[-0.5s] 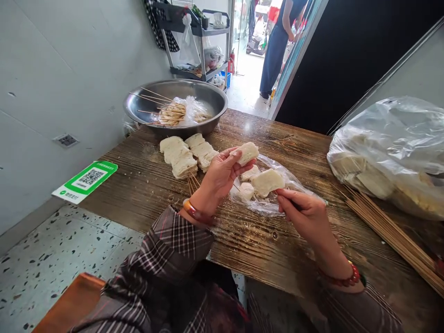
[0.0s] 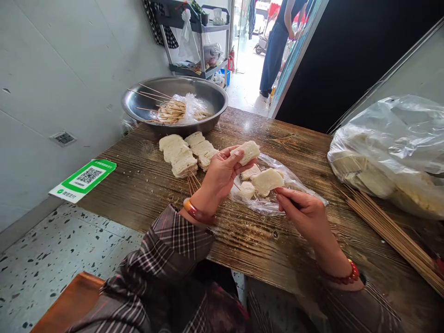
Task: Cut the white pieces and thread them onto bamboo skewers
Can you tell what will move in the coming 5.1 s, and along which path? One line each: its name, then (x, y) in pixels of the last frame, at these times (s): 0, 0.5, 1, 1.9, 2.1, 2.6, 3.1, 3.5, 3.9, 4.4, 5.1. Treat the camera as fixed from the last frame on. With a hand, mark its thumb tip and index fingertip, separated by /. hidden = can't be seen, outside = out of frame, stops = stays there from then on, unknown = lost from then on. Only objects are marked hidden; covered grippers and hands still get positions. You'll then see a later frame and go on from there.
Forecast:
bamboo skewer: (273, 191) (273, 191) (273, 190) (283, 192) (288, 192) (288, 193) (288, 195) (286, 195) (271, 190) (277, 188) (311, 170)
white rectangular slice: (268, 181) (267, 182) (268, 181) (278, 183) (287, 185) (288, 185) (288, 188) (284, 187) (268, 181) (272, 180) (313, 167)
white rectangular slice: (247, 153) (249, 154) (254, 156) (259, 164) (264, 170) (262, 168) (264, 171) (263, 170) (255, 163) (264, 162) (314, 145)
left hand: (247, 149)/(248, 148) (251, 152)/(246, 149) (259, 157)/(253, 153) (267, 164)/(269, 158) (273, 174)/(277, 164) (270, 171)/(279, 165) (271, 172)/(281, 168) (271, 169)/(279, 170) (260, 158)/(265, 159) (272, 159)/(272, 162) (257, 167)/(257, 165)
right hand: (277, 197)/(271, 192) (277, 198)/(271, 192) (277, 196)/(270, 193) (283, 196)/(281, 206) (285, 193)/(285, 205) (285, 194)/(285, 206) (285, 195)/(285, 207) (283, 196)/(283, 209) (277, 197)/(270, 192) (281, 192)/(272, 191) (314, 181)/(308, 181)

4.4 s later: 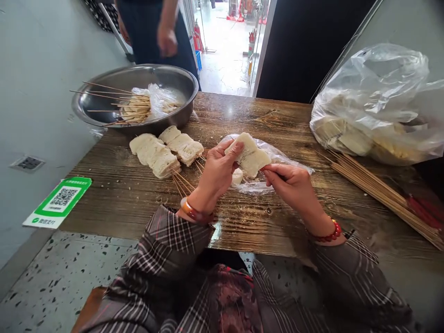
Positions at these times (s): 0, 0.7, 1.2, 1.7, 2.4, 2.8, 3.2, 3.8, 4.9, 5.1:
bamboo skewer: (262, 169) (290, 144) (288, 145) (287, 145) (304, 139) (310, 141) (277, 156) (323, 141) (284, 149) (285, 148)
white rectangular slice: (255, 162) (291, 140) (288, 143) (286, 145) (303, 136) (309, 138) (275, 154) (322, 142) (283, 148) (284, 147)
white rectangular slice: (242, 146) (287, 118) (282, 119) (282, 120) (303, 111) (312, 107) (266, 133) (337, 106) (277, 126) (278, 124)
rounded white piece: hidden hidden hidden hidden (256, 153) (240, 159) (248, 152) (234, 145) (247, 153) (256, 156)
left hand: (248, 141)/(251, 144) (239, 152)/(239, 151) (240, 163)/(238, 155) (248, 161)/(252, 154) (256, 155)/(259, 154) (243, 161)/(242, 155) (251, 155)/(249, 149) (229, 148)/(232, 140) (245, 161)/(246, 139) (256, 162)/(260, 148)
right hand: (265, 172)/(257, 173) (294, 154)/(289, 155) (293, 157)/(288, 158) (289, 159)/(287, 161) (304, 150)/(299, 154) (307, 154)/(301, 159) (281, 165)/(275, 167) (316, 153)/(312, 159) (286, 157)/(281, 160) (288, 156)/(282, 161)

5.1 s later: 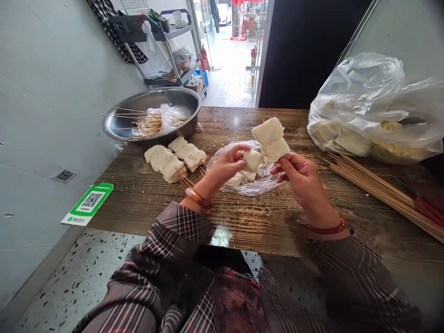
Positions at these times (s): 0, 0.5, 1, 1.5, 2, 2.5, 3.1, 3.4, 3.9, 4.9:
bamboo skewer: (275, 151) (276, 151) (276, 151) (275, 153) (273, 155) (256, 169) (254, 169) (255, 169) (255, 169) (251, 171)
white rectangular slice: (275, 150) (276, 150) (275, 150) (275, 151) (273, 154) (256, 168) (254, 168) stops
white rectangular slice: (268, 130) (268, 131) (267, 132) (266, 134) (263, 137) (243, 159) stops
small white slice: (234, 179) (234, 179) (236, 180) (234, 168) (232, 146) (218, 143) (219, 143) (221, 143) (225, 144) (224, 148)
rounded white piece: (252, 160) (262, 172) (262, 172) (262, 172) (262, 172) hidden hidden hidden hidden hidden
left hand: (252, 165)/(255, 153) (236, 159)/(235, 163) (236, 180)/(235, 174) (238, 172)/(234, 169) (232, 147)/(231, 141) (214, 139)/(216, 136) (218, 140)/(218, 135) (219, 139)/(220, 135) (225, 141)/(225, 136) (213, 137)/(219, 131)
right hand: (278, 158)/(275, 163) (278, 159)/(275, 164) (278, 159)/(275, 164) (277, 160)/(274, 164) (275, 162)/(274, 166) (261, 174)/(262, 182) (259, 174)/(261, 182) (259, 174)/(261, 182) (260, 175)/(260, 183) (256, 176)/(259, 187)

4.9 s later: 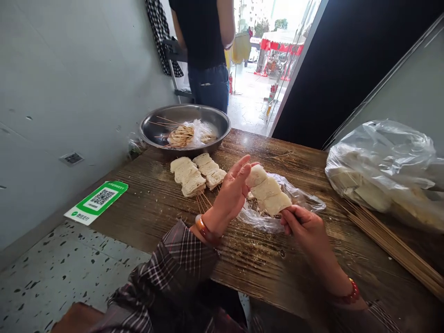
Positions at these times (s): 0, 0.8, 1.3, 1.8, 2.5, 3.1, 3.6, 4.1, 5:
bamboo skewer: (275, 203) (273, 202) (272, 203) (272, 204) (283, 180) (222, 172) stops
white rectangular slice: (275, 203) (274, 201) (274, 201) (273, 203) (285, 180) (223, 172) stops
white rectangular slice: (266, 189) (263, 187) (265, 188) (265, 190) (275, 164) (211, 165) (210, 163) stops
small white slice: (256, 176) (250, 174) (251, 175) (253, 177) (263, 152) (199, 162) (200, 158) stops
rounded white piece: hidden hidden hidden hidden (278, 209) hidden hidden hidden (287, 205)
left hand: (253, 166)/(254, 158) (255, 169)/(257, 164) (257, 171)/(260, 166) (260, 174)/(263, 171) (274, 204)/(277, 200) (280, 216)/(277, 213) unknown
right hand: (280, 210)/(280, 222) (282, 212)/(277, 210) (280, 212)/(276, 210) (279, 211)/(278, 223) (292, 197)/(290, 193) (236, 176)/(234, 182) unknown

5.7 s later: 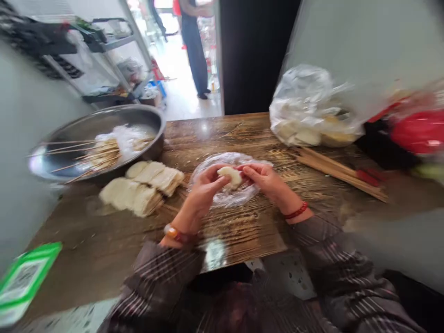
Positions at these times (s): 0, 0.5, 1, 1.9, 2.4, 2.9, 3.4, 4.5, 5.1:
red-handled scissors: (366, 177) (363, 169) (329, 175) (249, 189) (254, 189) (254, 190) (251, 192) (262, 183) (247, 170)
right hand: (240, 169)/(232, 171) (358, 160)/(358, 162) unknown

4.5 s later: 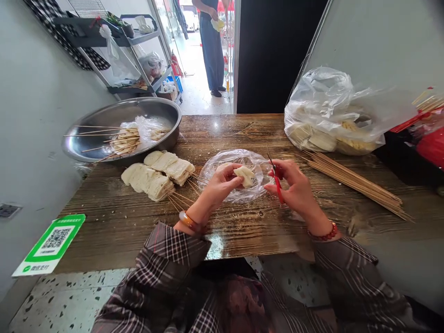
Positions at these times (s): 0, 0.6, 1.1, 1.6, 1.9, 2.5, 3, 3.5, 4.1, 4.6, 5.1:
rounded white piece: (244, 175) (239, 170) (236, 168) (238, 169) (247, 176) (249, 183) (251, 187) stops
red-handled scissors: (277, 180) (261, 167) (276, 180) (322, 185) (315, 189) stops
bamboo skewer: hidden hidden hidden hidden hidden (325, 162) (315, 145) (262, 161) (257, 164) (258, 163) (260, 161)
left hand: (247, 178)/(246, 169) (242, 178)/(242, 164) (234, 171)/(237, 156) (238, 167)/(239, 158) (247, 175)/(247, 166) (249, 185)/(255, 177) (243, 172)/(248, 168) (227, 170)/(231, 170) (236, 175)/(234, 173) (244, 180)/(242, 172) (245, 183)/(248, 166)
right hand: (263, 184)/(266, 161) (257, 172)/(255, 156) (274, 185)/(271, 168) (306, 186)/(307, 172) (312, 187)/(308, 181) (324, 165)/(321, 168) (314, 149)/(310, 149) (263, 164)/(260, 169) (260, 165)/(254, 168) (260, 164)/(254, 167) (262, 162)/(256, 165)

